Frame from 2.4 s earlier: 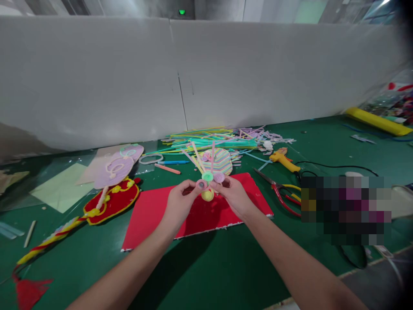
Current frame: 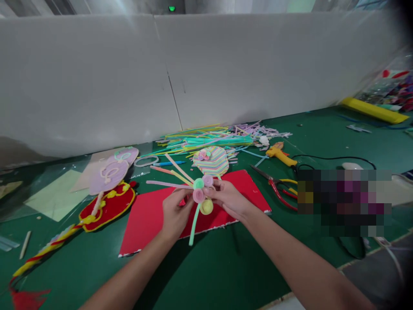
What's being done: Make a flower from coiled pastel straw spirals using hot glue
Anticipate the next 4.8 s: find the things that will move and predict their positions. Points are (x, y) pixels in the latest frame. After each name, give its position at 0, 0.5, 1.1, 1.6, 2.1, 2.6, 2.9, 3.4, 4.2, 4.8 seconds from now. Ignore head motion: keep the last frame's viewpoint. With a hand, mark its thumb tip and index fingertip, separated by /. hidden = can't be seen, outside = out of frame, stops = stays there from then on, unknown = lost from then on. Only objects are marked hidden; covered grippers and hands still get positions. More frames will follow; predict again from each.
pastel spiral flower bunch with stems: (200, 189) (203, 182) (205, 178) (203, 179) (205, 176) (204, 175) (204, 176) (204, 178) (209, 173) (198, 189)
left hand: (195, 194)/(197, 195) (195, 194)/(203, 189) (207, 195)/(207, 195) (203, 190)/(203, 192) (202, 188)/(202, 186) (199, 186)/(198, 184) (202, 188)/(200, 185) (202, 189)/(201, 188) (205, 196)/(206, 185) (189, 181)/(187, 182)
right hand: (203, 191)/(201, 185) (205, 185)/(206, 179) (208, 181)/(208, 178) (205, 183)/(204, 178) (208, 180)/(208, 176) (208, 179)/(207, 178) (208, 179)/(206, 179) (207, 181)/(205, 181) (211, 178)/(210, 179) (199, 194)/(198, 190)

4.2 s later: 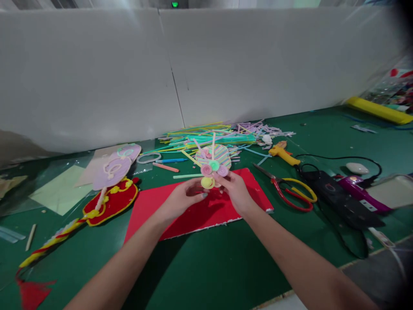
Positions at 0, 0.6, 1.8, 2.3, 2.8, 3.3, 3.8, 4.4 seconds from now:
pastel spiral flower bunch with stems: (212, 171) (201, 186) (210, 176) (209, 175) (207, 179) (208, 177) (206, 188) (201, 198)
left hand: (208, 193)/(209, 182) (192, 178)/(190, 179) (203, 188)/(202, 183) (205, 183)/(203, 183) (200, 191)/(198, 188) (203, 192)/(201, 186) (193, 199)/(191, 185) (188, 188)/(185, 191)
right hand: (214, 175)/(212, 176) (202, 190)/(201, 186) (211, 179)/(211, 179) (210, 180)/(211, 183) (209, 183)/(209, 182) (211, 183)/(211, 181) (209, 192)/(211, 190) (204, 204)/(206, 202)

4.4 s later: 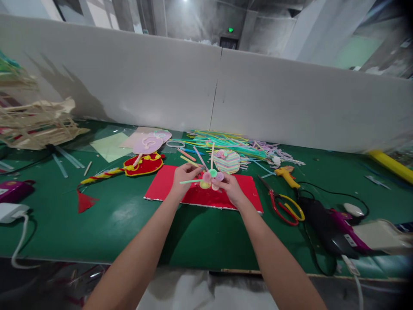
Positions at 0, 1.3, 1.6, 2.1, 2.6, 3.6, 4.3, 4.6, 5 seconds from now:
pastel spiral flower bunch with stems: (211, 177) (219, 169) (217, 169) (216, 169) (213, 174) (215, 175) (213, 179) (214, 178) (215, 175)
left hand: (205, 167)/(201, 170) (211, 177)/(209, 173) (212, 176)/(209, 174) (210, 174)/(208, 173) (209, 176)/(206, 178) (207, 173)/(206, 173) (209, 176)/(206, 178) (209, 174)/(208, 174) (210, 177)/(208, 175)
right hand: (212, 181)/(214, 182) (218, 172)/(219, 174) (217, 173)/(217, 175) (214, 177)/(213, 174) (212, 181)/(212, 181) (215, 176)/(216, 182) (209, 181)/(211, 186) (211, 178)/(213, 183) (216, 173)/(214, 182)

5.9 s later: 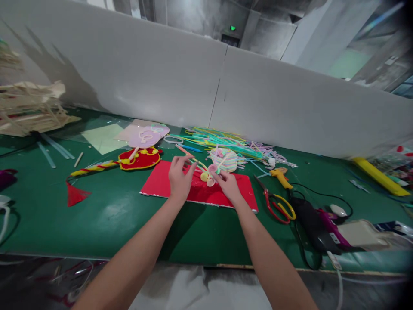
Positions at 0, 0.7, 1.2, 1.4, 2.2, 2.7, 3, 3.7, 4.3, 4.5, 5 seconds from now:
left hand: (197, 164)/(195, 158) (207, 171)/(207, 170) (206, 169)/(206, 169) (206, 171)/(207, 167) (206, 172)/(209, 169) (205, 173)/(208, 172) stops

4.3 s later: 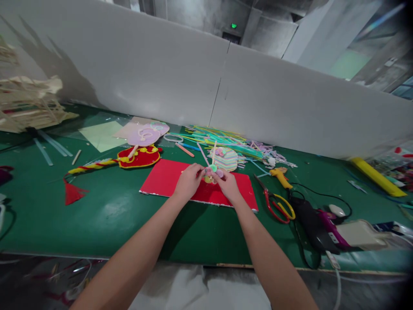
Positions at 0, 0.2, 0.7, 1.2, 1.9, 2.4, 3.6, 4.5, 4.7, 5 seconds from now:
pastel spiral flower bunch with stems: (212, 172) (212, 172) (212, 172) (214, 171) (213, 171) (213, 171) (211, 174) (213, 137) (213, 138) (208, 143)
left hand: (205, 171)/(207, 174) (206, 170)/(207, 174) (204, 170)/(206, 173) (206, 170)/(208, 173) (208, 169)/(208, 164) (210, 171)/(210, 166) (208, 171)/(206, 178) (212, 142)/(213, 143) (208, 132)/(209, 136) (208, 133)/(206, 137)
right hand: (213, 174)/(214, 178) (214, 173)/(213, 176) (213, 172)/(213, 175) (215, 170)/(216, 173) (214, 171)/(215, 174) (215, 171)/(215, 174) (213, 172)/(215, 176) (216, 137)/(219, 143) (215, 138)/(218, 146) (207, 145)/(210, 147)

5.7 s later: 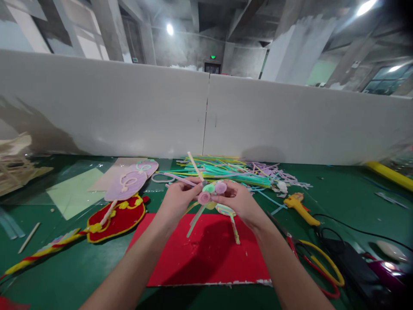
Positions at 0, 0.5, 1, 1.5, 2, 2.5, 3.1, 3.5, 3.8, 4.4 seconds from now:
pastel spiral flower bunch with stems: (208, 194) (227, 198) (229, 189) (215, 183) (212, 182) (210, 181) (210, 182) (213, 187) stops
left hand: (207, 184)/(203, 182) (205, 188)/(210, 179) (202, 178)/(208, 189) (213, 186)/(211, 186) (211, 186)/(207, 185) (211, 185)/(208, 181) (209, 185)/(207, 185) (213, 189)/(213, 189) (215, 188)/(216, 187) (216, 191)/(214, 186)
right hand: (212, 199)/(211, 190) (230, 201)/(229, 199) (235, 192)/(234, 194) (231, 193)/(226, 182) (226, 193)/(218, 192) (220, 199)/(212, 194) (221, 198)/(214, 194) (221, 191)/(219, 192) (221, 186)/(221, 189) (217, 189)/(221, 179)

